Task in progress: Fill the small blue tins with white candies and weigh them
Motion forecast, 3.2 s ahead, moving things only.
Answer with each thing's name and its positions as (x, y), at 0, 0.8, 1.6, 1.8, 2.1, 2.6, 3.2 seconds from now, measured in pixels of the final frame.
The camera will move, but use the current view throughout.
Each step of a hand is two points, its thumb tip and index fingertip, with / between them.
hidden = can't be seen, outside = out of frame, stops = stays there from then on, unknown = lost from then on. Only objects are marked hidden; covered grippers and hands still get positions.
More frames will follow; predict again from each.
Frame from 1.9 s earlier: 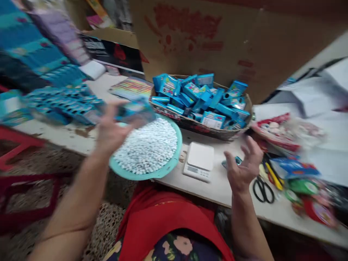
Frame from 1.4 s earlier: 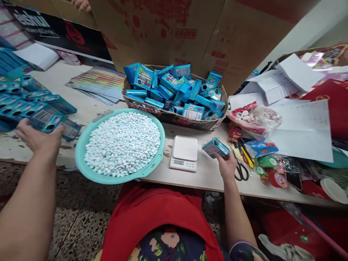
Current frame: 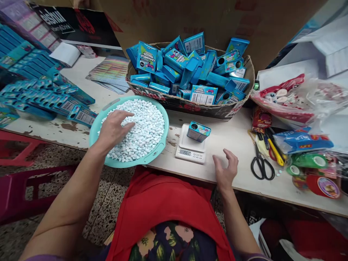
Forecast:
small blue candy tin: (198, 132) (151, 111) (153, 112) (153, 110) (150, 113) (150, 111) (92, 96)
left hand: (135, 122)/(134, 116) (123, 102)/(130, 102) (134, 105)/(133, 103) (133, 103)/(132, 102) (134, 104)/(134, 102) (134, 105)/(132, 99) (95, 106)/(83, 91)
right hand: (213, 156)/(223, 149) (149, 117)/(148, 104) (153, 116)/(153, 104) (152, 116)/(152, 103) (151, 117)/(151, 105) (152, 116)/(155, 103) (162, 113)/(174, 90)

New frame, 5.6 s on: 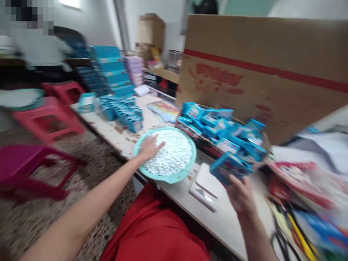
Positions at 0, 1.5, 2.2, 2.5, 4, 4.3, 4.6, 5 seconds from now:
small blue candy tin: (229, 169) (249, 218) (209, 159) (189, 146) (186, 139) (196, 140) (202, 144) (196, 144)
left hand: (165, 143)/(159, 135) (171, 142)/(169, 142) (173, 133)/(171, 137) (175, 119)/(175, 123) (189, 107)/(187, 120) (182, 116)/(181, 126) (185, 143)/(181, 144) (177, 127)/(174, 132)
right hand: (224, 168)/(222, 161) (267, 222)/(255, 204) (209, 158)/(215, 151) (187, 144)/(192, 138) (182, 135)/(186, 131) (194, 139)/(199, 132) (201, 143)/(207, 138) (196, 142)/(201, 137)

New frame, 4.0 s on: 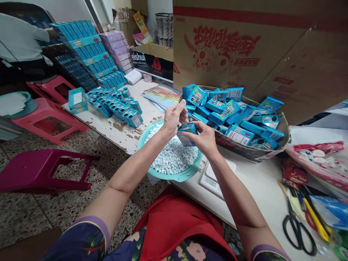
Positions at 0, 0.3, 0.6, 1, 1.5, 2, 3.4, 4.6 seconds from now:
small blue candy tin: (187, 134) (199, 135) (206, 138) (200, 139) (184, 134) (182, 134) (236, 145) outside
left hand: (187, 98)/(187, 113) (181, 108)/(181, 118) (187, 136)/(183, 136) (176, 120)/(174, 126) (177, 102)/(174, 112) (179, 100)/(178, 111) (178, 148)/(181, 144) (177, 140)/(176, 139)
right hand: (182, 132)/(187, 125) (197, 135)/(203, 125) (205, 138)/(212, 130) (199, 138)/(204, 130) (177, 133)/(184, 125) (177, 135)/(183, 127) (238, 144)/(245, 140) outside

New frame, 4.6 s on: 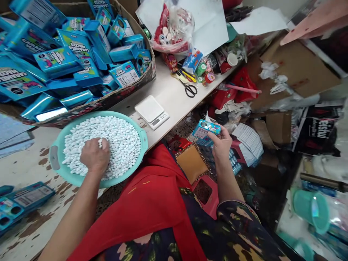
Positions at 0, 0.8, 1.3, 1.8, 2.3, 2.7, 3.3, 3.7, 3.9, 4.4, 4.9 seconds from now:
small blue candy tin: (207, 130) (145, 131) (116, 147) (106, 149) (110, 148) (150, 109) (152, 105) (152, 105) (152, 105) (148, 106) (135, 119)
left hand: (103, 140)/(101, 140) (65, 144)/(69, 149) (28, 151)/(42, 160) (43, 147)/(54, 156) (34, 152)/(47, 159) (99, 145)/(89, 143) (103, 140)/(88, 140) (109, 144)/(106, 142) (108, 143)/(108, 143) (77, 130)/(86, 139) (103, 103)/(101, 101)
right hand: (208, 132)/(215, 125) (143, 138)/(148, 124) (115, 154)/(115, 142) (103, 155)/(102, 144) (108, 155)/(108, 141) (152, 111)/(153, 103) (178, 103)/(180, 98) (181, 121)/(182, 119) (178, 118)/(180, 116) (145, 109)/(144, 101) (130, 123)/(126, 113)

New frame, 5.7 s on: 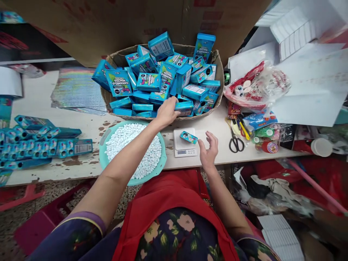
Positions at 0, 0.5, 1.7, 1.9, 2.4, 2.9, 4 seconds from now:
small blue candy tin: (189, 137) (189, 137) (189, 137) (189, 137) (189, 137) (156, 154) (189, 140)
small blue candy tin: (184, 108) (155, 166) (209, 161) (214, 161) (203, 147) (209, 150) (209, 150)
left hand: (180, 111)/(177, 104) (139, 141)/(140, 136) (123, 139)/(125, 141) (126, 139)/(128, 141) (131, 138)/(131, 139) (117, 133)/(126, 147) (129, 143)/(129, 143)
right hand: (200, 141)/(206, 133) (150, 175)/(158, 159) unknown

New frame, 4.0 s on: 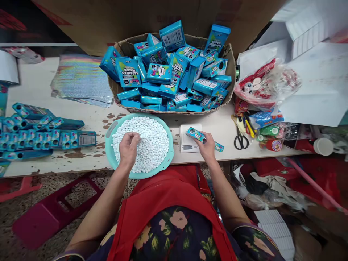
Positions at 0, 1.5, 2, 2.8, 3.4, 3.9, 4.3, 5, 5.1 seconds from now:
small blue candy tin: (196, 135) (195, 135) (194, 135) (80, 119) (80, 125) stops
small blue candy tin: (217, 146) (217, 146) (217, 146) (217, 146) (218, 145) (182, 145) (164, 149) (147, 155) (145, 158)
left hand: (138, 135)/(138, 136) (160, 132)/(161, 129) (150, 138)/(150, 138) (87, 126)/(71, 118) (106, 125)/(104, 122) (150, 137)/(147, 136) (137, 136)/(137, 140) (120, 136)/(124, 146) (121, 137)/(124, 143)
right hand: (195, 137)/(199, 132) (221, 152)/(229, 146) (194, 137)/(196, 132) (207, 147)/(228, 130) (214, 146)/(224, 142) (176, 148)/(184, 140) (159, 154)/(164, 144) (140, 160)/(141, 151) (140, 160)/(141, 151)

